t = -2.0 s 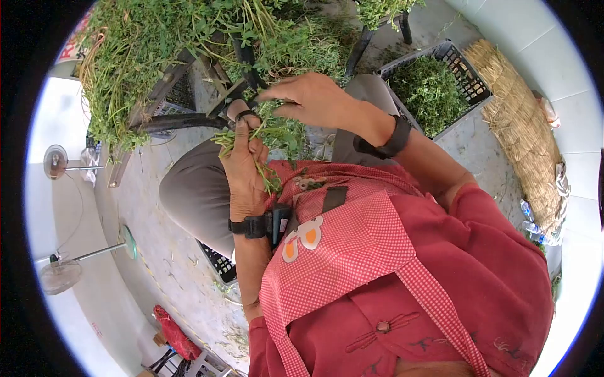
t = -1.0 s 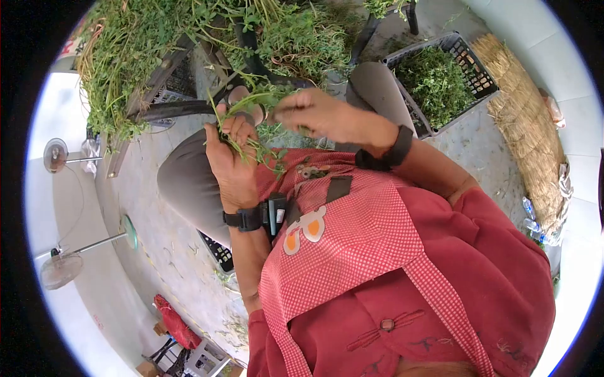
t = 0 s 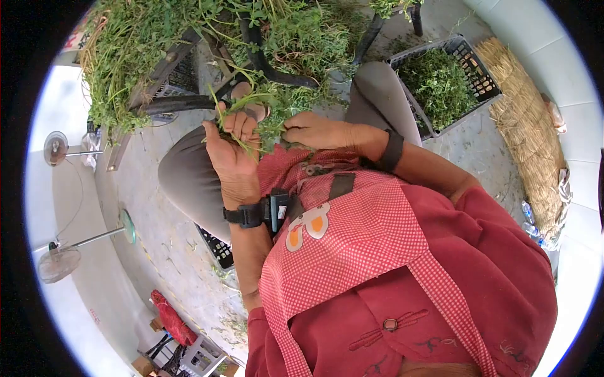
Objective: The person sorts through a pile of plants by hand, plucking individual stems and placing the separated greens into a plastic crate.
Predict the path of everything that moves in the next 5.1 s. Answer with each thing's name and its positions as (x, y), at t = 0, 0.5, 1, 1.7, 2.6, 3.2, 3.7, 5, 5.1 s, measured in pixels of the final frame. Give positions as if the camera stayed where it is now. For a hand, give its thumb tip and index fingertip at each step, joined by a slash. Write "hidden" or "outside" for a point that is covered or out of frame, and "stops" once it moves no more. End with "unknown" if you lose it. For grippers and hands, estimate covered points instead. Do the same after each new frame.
bunch of green leafy stems: (242, 127) (244, 128) (245, 126) (256, 122) (258, 117) (254, 124) (255, 125) (214, 93) (216, 92)
left hand: (203, 120)/(223, 102) (212, 123)/(225, 120) (209, 115)/(233, 99) (232, 105)/(258, 90) (235, 105)/(258, 87) (227, 113)/(252, 99) (243, 109)/(255, 100) (178, 89)/(196, 72) (180, 85)/(198, 69)
right hand: (283, 135)/(291, 143) (286, 131)/(295, 128) (315, 49)/(319, 66) (275, 82)/(276, 81) (266, 109)/(262, 117) (419, 28)/(432, 14) (272, 101)/(273, 98) (237, 79)/(239, 80) (234, 71)/(234, 72)

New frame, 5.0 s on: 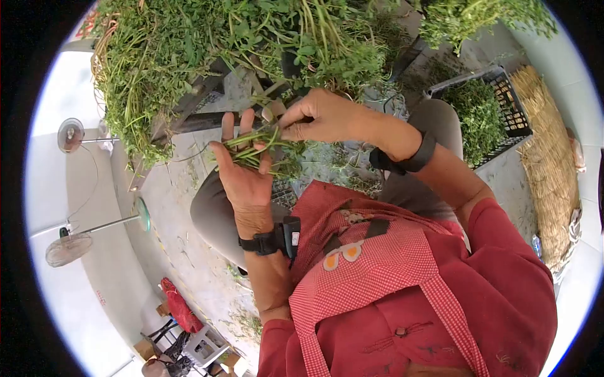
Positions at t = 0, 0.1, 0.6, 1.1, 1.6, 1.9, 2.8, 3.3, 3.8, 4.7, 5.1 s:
bunch of green leafy stems: (255, 149) (255, 144) (267, 138) (273, 146) (272, 139) (279, 135) (271, 136) (277, 140) (257, 157) (276, 154) (273, 158)
left hand: (212, 142)/(230, 114) (214, 137)/(233, 111) (235, 128)/(254, 109) (234, 136)/(253, 123) (235, 135)/(252, 119) (250, 133)/(267, 119) (242, 134)/(259, 123) (243, 142)/(257, 140) (226, 151)/(231, 162) (244, 129)/(259, 146) (243, 135)/(255, 154)
right hand: (282, 139)/(282, 134) (278, 124)/(275, 119) (287, 127)/(302, 138) (303, 96)/(306, 109) (293, 131)/(294, 135) (292, 125)/(293, 133) (292, 129)/(292, 132) (299, 104)/(298, 112) (335, 78)/(331, 84) (294, 147)/(295, 146) (287, 143)/(300, 153)

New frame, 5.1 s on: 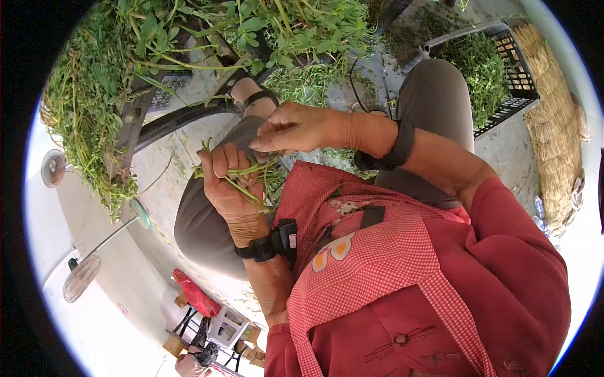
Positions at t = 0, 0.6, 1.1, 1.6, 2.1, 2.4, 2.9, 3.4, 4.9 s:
bunch of green leafy stems: (242, 172) (244, 175) (243, 183) (240, 186) (240, 173) (250, 165) (242, 170) (232, 170) (250, 176)
left hand: (200, 151)/(218, 172) (195, 156)/(218, 179) (199, 161)/(228, 189) (182, 170)/(209, 199) (196, 156)/(215, 171) (207, 148)/(234, 129) (201, 155)/(217, 145) (195, 159)/(212, 139) (210, 156)/(231, 157)
right hand: (253, 152)/(275, 156) (256, 128)/(270, 131) (263, 167)/(283, 168) (261, 123)/(256, 123) (263, 159)/(251, 142) (261, 130)/(268, 143) (272, 129)/(272, 137) (284, 135)/(288, 134) (269, 148)/(277, 157)

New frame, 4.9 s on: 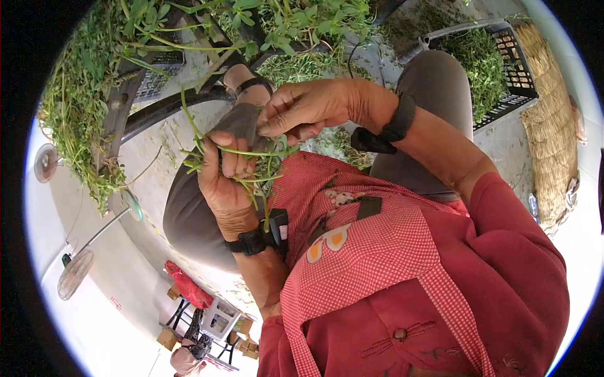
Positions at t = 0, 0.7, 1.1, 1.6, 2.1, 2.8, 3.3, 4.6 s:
bunch of green leafy stems: (241, 164) (238, 163) (236, 163) (237, 171) (227, 185) (235, 171) (241, 173) (229, 180)
left hand: (199, 143)/(221, 144) (200, 143)/(223, 149) (193, 137)/(212, 153) (181, 147)/(201, 179) (184, 158)/(194, 181) (195, 151)/(206, 165) (198, 150)/(207, 165) (191, 156)/(201, 177)
right hand: (262, 134)/(270, 144) (260, 118)/(262, 123) (281, 96)/(274, 90) (472, 23)/(472, 2) (278, 165)/(262, 158) (272, 185)/(260, 181) (269, 183)/(272, 166) (290, 242)/(292, 231)

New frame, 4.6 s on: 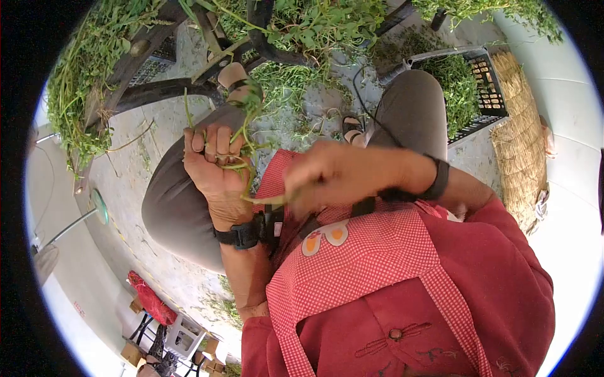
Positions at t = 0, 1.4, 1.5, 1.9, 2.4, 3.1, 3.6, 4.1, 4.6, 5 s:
bunch of green leafy stems: (234, 151) (229, 135) (219, 141) (243, 108) (236, 129) (238, 130) (242, 129) (243, 129) (267, 161) (246, 176)
left hand: (190, 128)/(199, 151) (177, 123)/(196, 129) (176, 125)/(194, 132) (241, 114)/(242, 111) (212, 115)/(232, 115) (201, 114)/(221, 117) (212, 114)/(233, 117) (196, 117)/(223, 114) (210, 144)/(240, 140) (197, 164)/(221, 150)
right hand: (299, 214)/(298, 206) (350, 102)/(342, 125) (366, 91)/(358, 114) (313, 92)/(310, 116) (292, 122)/(292, 136) (292, 106)/(288, 123) (279, 116)/(284, 113) (485, 39)/(479, 34) (343, 171)/(329, 151) (360, 204)/(354, 202)

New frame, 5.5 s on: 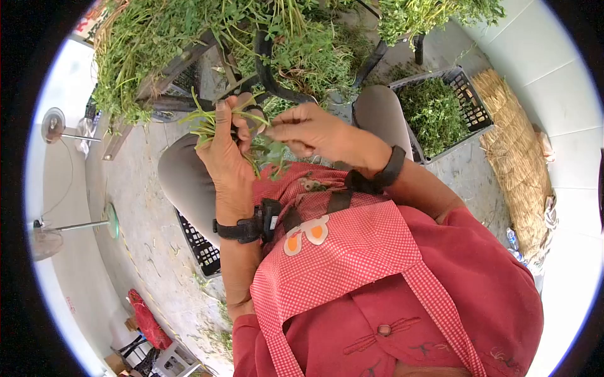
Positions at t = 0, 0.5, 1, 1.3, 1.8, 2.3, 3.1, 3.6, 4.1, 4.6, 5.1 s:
bunch of green leafy stems: (236, 124) (237, 123) (226, 144) (234, 134) (243, 129) (246, 133) (257, 135) (266, 135) (268, 139) (270, 139) (273, 143)
small handful of green leaves: hidden hidden (330, 91) (284, 114) (266, 130) (290, 108) (293, 98) (288, 105) (293, 99) (321, 73) (287, 102)
left hand: (223, 103)/(232, 101) (238, 113)/(242, 114) (197, 126)/(210, 116) (209, 123)/(224, 107) (218, 120)/(240, 104) (224, 118)/(249, 100) (238, 120)/(259, 111) (274, 121)/(281, 124) (277, 133)/(280, 119) (277, 126)/(286, 118) (283, 134)/(287, 132)
right hand: (270, 134)/(279, 142) (293, 120)/(297, 135) (317, 70)/(316, 84) (262, 127)/(260, 123) (251, 138)/(252, 124) (272, 119)/(265, 120) (277, 108)/(273, 115) (272, 116)/(277, 106) (272, 111)/(275, 98) (295, 74)/(292, 75) (262, 119)/(260, 108)

